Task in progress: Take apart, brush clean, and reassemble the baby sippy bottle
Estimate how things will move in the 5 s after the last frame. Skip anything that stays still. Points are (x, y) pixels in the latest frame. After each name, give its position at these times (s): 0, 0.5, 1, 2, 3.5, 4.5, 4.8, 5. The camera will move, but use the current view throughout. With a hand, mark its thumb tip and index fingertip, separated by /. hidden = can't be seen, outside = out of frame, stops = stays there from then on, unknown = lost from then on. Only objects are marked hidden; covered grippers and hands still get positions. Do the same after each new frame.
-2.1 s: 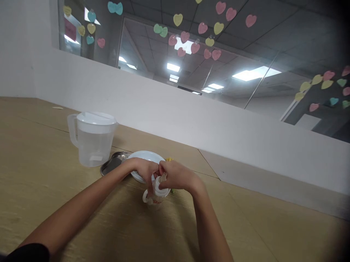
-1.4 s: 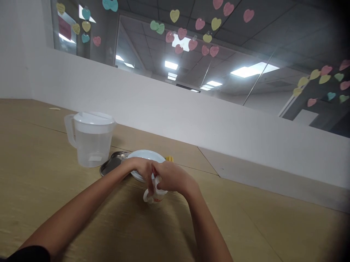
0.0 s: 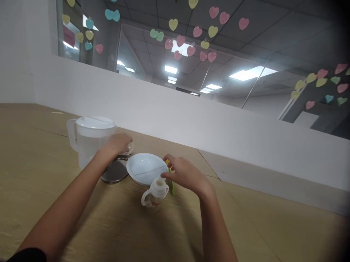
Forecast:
clear dome bottle cap: (128, 148) (161, 174) (161, 177) (160, 180) (162, 178) (151, 174) hidden hidden
left hand: (126, 149)/(131, 143) (159, 182)/(164, 178) (157, 184)/(163, 179) (152, 191)/(153, 171) (154, 203)/(155, 184) stops
right hand: (163, 174)/(163, 162) (164, 186)/(160, 151) (163, 189)/(155, 170) (162, 190)/(152, 167) (157, 188)/(155, 174) (154, 176)/(153, 175) (155, 162)/(155, 169) (148, 178)/(159, 182)

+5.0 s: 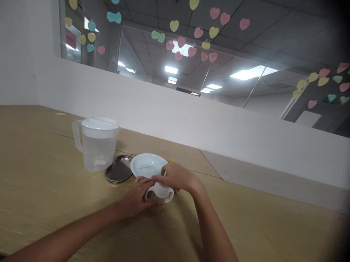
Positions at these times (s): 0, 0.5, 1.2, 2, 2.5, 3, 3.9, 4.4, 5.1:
white screw collar ring: (161, 188) (159, 186) (163, 185) (168, 157) (156, 161) (162, 163) (154, 167) (142, 171) (140, 173)
clear silicone nipple: (165, 179) (165, 178) (166, 177) (173, 153) (161, 159) (165, 159) (157, 164) (148, 167) hidden
thin straw with white weight: hidden hidden hidden (159, 168) (150, 169) (153, 170) hidden hidden hidden
left hand: (159, 203)/(160, 185) (157, 202)/(158, 183) (158, 204)/(160, 184) (150, 188)/(154, 172) (149, 183)/(152, 176) (148, 181)/(151, 177) (145, 178)/(147, 164) (145, 177)/(145, 164) (145, 178)/(143, 168)
right hand: (153, 178)/(163, 183) (163, 195)/(155, 181) (171, 177)/(160, 173) (174, 150)/(172, 147) (162, 154)/(161, 153) (168, 155)/(165, 154) (157, 161)/(157, 158) (148, 170)/(145, 166) (145, 169)/(143, 168)

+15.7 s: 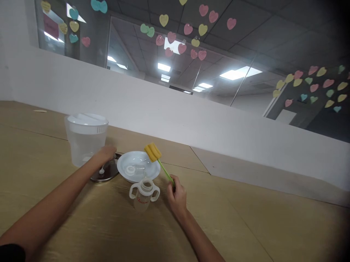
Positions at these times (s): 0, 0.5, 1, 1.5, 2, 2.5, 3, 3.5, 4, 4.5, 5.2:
clear dome bottle cap: hidden hidden (143, 158) (151, 147) (154, 153) (142, 166) (142, 166) (143, 160) (120, 146) (112, 159) (112, 166)
yellow sponge brush with green handle: (159, 160) (159, 160) (160, 161) (159, 163) (162, 163) (161, 159) (171, 157) (168, 157) (168, 156) (162, 159) (153, 165)
left hand: (120, 155)/(117, 156) (142, 166)/(147, 161) (144, 162)/(147, 154) (150, 145)/(148, 142) (156, 160)/(157, 149) (140, 139)/(140, 138) (145, 165)/(147, 161) (146, 165)/(144, 159) (118, 148)/(122, 141) (108, 163)/(117, 155) (117, 157)/(124, 146)
right hand: (170, 182)/(167, 179) (171, 182)/(167, 180) (172, 182)/(168, 179) (172, 184)/(168, 182) (174, 183)/(168, 181) (171, 181)/(166, 178) (176, 178)/(172, 175) (174, 178)/(170, 176) (174, 179)/(170, 176) (171, 180)/(166, 178) (164, 183)/(160, 185)

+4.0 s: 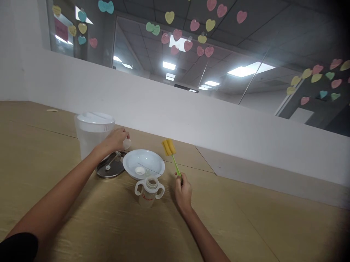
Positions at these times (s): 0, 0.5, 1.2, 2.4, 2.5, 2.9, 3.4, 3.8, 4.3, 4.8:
clear dome bottle cap: (127, 143) (119, 156) (119, 163) stops
white screw collar ring: (140, 170) (140, 170) (140, 170) (140, 170) (140, 170) (140, 170) (140, 170) (146, 170) (145, 149) (153, 144)
clear silicone nipple: hidden hidden hidden (148, 147) (142, 144) (115, 161) hidden hidden hidden hidden
yellow sponge brush with green handle: (173, 155) (167, 157) (158, 164) (164, 159) (163, 159) (163, 159) (162, 159) (162, 159) (164, 159) (165, 160)
left hand: (124, 146)/(128, 139) (115, 160)/(123, 153) (123, 155)/(129, 145) (151, 148)/(149, 147) (146, 146)/(144, 145) (114, 163)/(116, 162) (139, 159)/(139, 160) (145, 174)/(145, 174) (146, 150)/(145, 151) (153, 148)/(154, 139)
right hand: (179, 177)/(175, 175) (175, 178)/(171, 177) (169, 181)/(165, 183) (173, 180)/(168, 180) (173, 180)/(168, 181) (173, 179)/(169, 180) (173, 180)/(169, 180) (172, 180)/(168, 180) (174, 180)/(169, 181) (177, 182)/(172, 180)

